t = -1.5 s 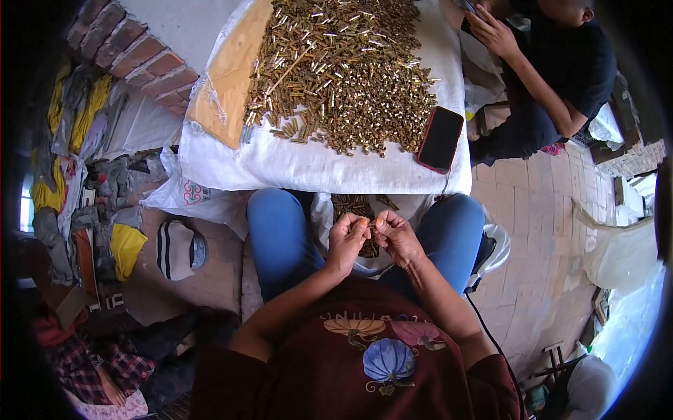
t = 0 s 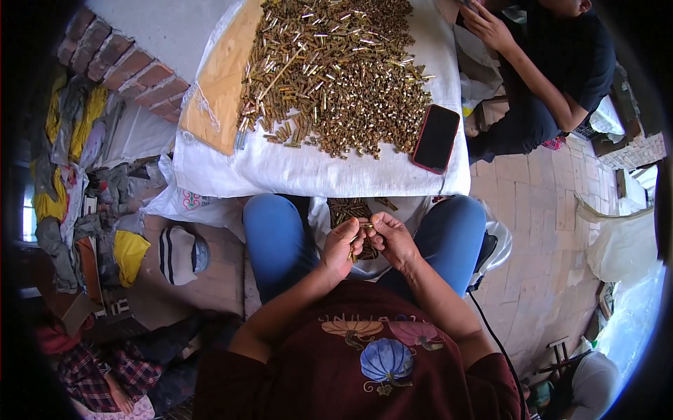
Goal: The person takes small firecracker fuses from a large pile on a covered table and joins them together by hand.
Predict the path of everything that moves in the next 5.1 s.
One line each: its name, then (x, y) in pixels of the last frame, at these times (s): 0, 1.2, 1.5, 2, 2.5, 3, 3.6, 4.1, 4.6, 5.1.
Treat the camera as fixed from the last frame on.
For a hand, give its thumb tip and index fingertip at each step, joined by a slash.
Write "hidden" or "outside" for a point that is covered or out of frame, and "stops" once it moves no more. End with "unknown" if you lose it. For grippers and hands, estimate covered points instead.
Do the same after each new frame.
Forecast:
left hand: (353, 220)/(366, 222) (360, 221)/(371, 219) (358, 227)/(364, 218) (355, 230)/(360, 225) (364, 229)/(367, 227) (362, 228)/(364, 227) (364, 230)/(363, 229) (358, 223)/(364, 223) (353, 225)/(357, 223) (350, 221)/(352, 224)

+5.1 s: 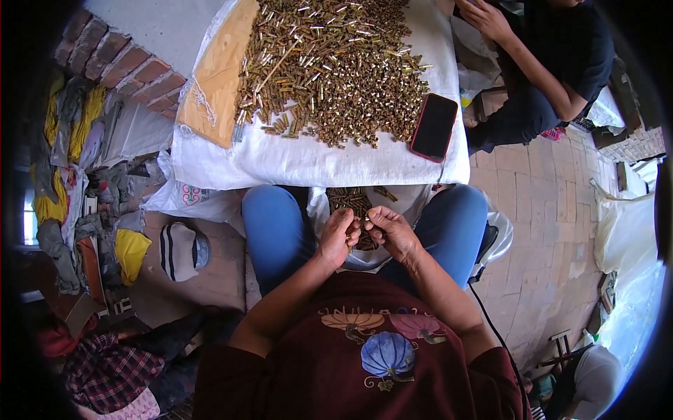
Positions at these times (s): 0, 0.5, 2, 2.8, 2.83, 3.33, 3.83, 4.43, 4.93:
left hand: (349, 211)/(352, 214) (361, 216)/(358, 218) (360, 224)/(357, 225) (348, 216)/(360, 217) (349, 215)/(360, 216) (350, 221)/(361, 214) (358, 224)/(362, 212) (364, 227)/(364, 214) (365, 227)/(357, 221)
right hand: (374, 211)/(371, 216) (378, 209)/(374, 214) (372, 217)/(370, 223) (387, 209)/(382, 209) (386, 209)/(381, 208) (381, 207)/(373, 210) (376, 210)/(373, 215) stops

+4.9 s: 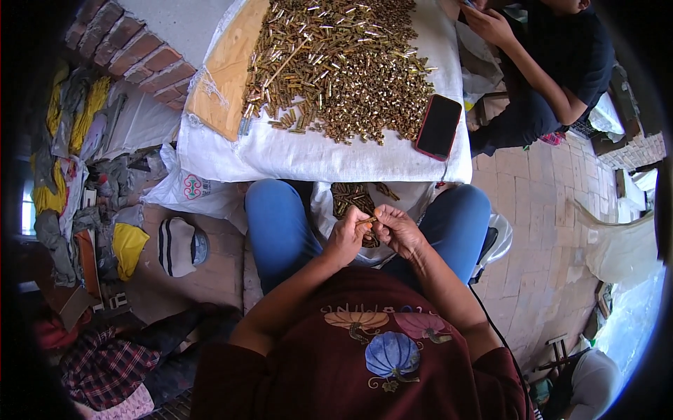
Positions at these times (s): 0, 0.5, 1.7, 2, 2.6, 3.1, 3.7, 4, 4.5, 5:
handful of brass-colored tubes: hidden hidden hidden hidden hidden hidden (313, 93) (317, 90) (301, 96) (318, 116)
left hand: (369, 223)/(361, 217) (369, 219)/(367, 217) (364, 218)/(368, 213) (364, 218)/(367, 214) (312, 129)/(306, 122) (328, 101)/(307, 97) (331, 86)/(319, 85) (336, 87)/(324, 87) (304, 86)/(302, 85) (300, 98)/(315, 104)
right hand: (380, 211)/(379, 216) (378, 209)/(375, 214) (382, 207)/(381, 214) (378, 209)/(378, 217) (379, 218)/(377, 211) (365, 219)/(361, 216) (359, 220)/(357, 217) (361, 221)/(359, 217) (370, 223)/(365, 220) (373, 208)/(374, 217)

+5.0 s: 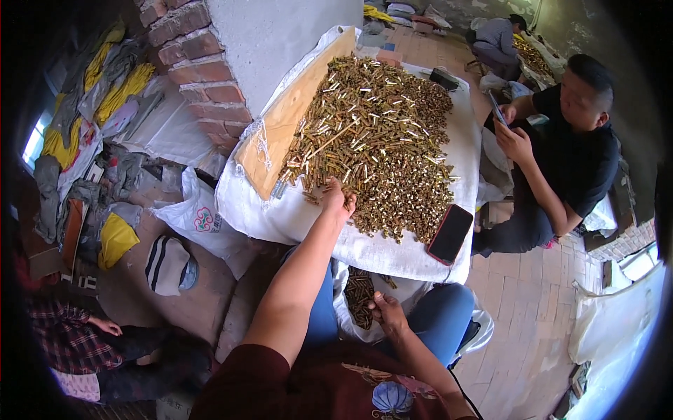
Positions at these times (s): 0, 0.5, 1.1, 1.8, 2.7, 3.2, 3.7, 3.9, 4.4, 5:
handful of brass-colored tubes: (345, 197) (337, 208) (348, 271) (359, 306) (360, 291) (365, 297) (366, 298) (368, 299) (372, 296) (372, 302)
left hand: (333, 177)/(346, 186) (334, 188)/(337, 191) (345, 256)/(354, 262) (366, 286)/(369, 295) (357, 271)/(362, 282) (364, 275)/(366, 287) (366, 278)/(379, 276) (370, 279)/(384, 275) (373, 281)/(384, 278) (374, 283)/(386, 280)
right hand: (376, 293)/(374, 301) (377, 293)/(374, 298) (383, 289)/(380, 294) (377, 301)/(369, 293) (364, 303)/(377, 295) (373, 295)/(377, 294) (382, 299)/(383, 288) (386, 297)/(382, 285) (371, 321)/(367, 309) (391, 297)/(401, 291)

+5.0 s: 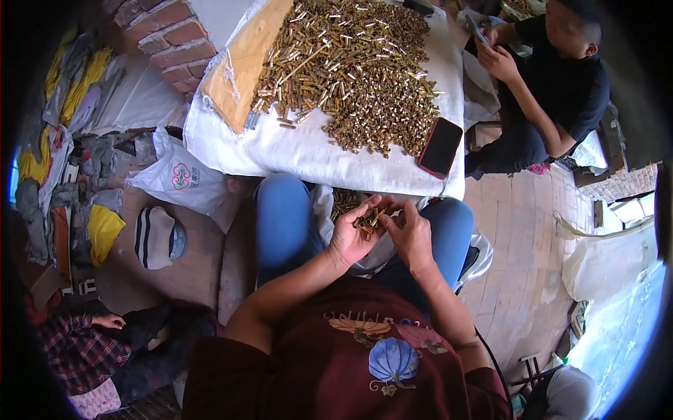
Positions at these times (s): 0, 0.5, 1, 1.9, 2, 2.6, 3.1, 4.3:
handful of brass-colored tubes: (367, 224) (370, 224) (374, 224) (356, 234) (356, 235) (354, 225) (355, 225) (348, 223)
left hand: (366, 203)/(379, 197) (367, 207)/(380, 198) (368, 212)/(380, 200) (365, 233)/(366, 220) (364, 233)/(366, 221) (365, 229)/(365, 218) (366, 227)/(367, 219) (358, 225)/(361, 214)
right hand: (387, 217)/(396, 209) (375, 254)/(369, 248) (380, 249)/(388, 239) (395, 224)/(391, 224) (394, 223)/(389, 224) (384, 220)/(379, 222) stops

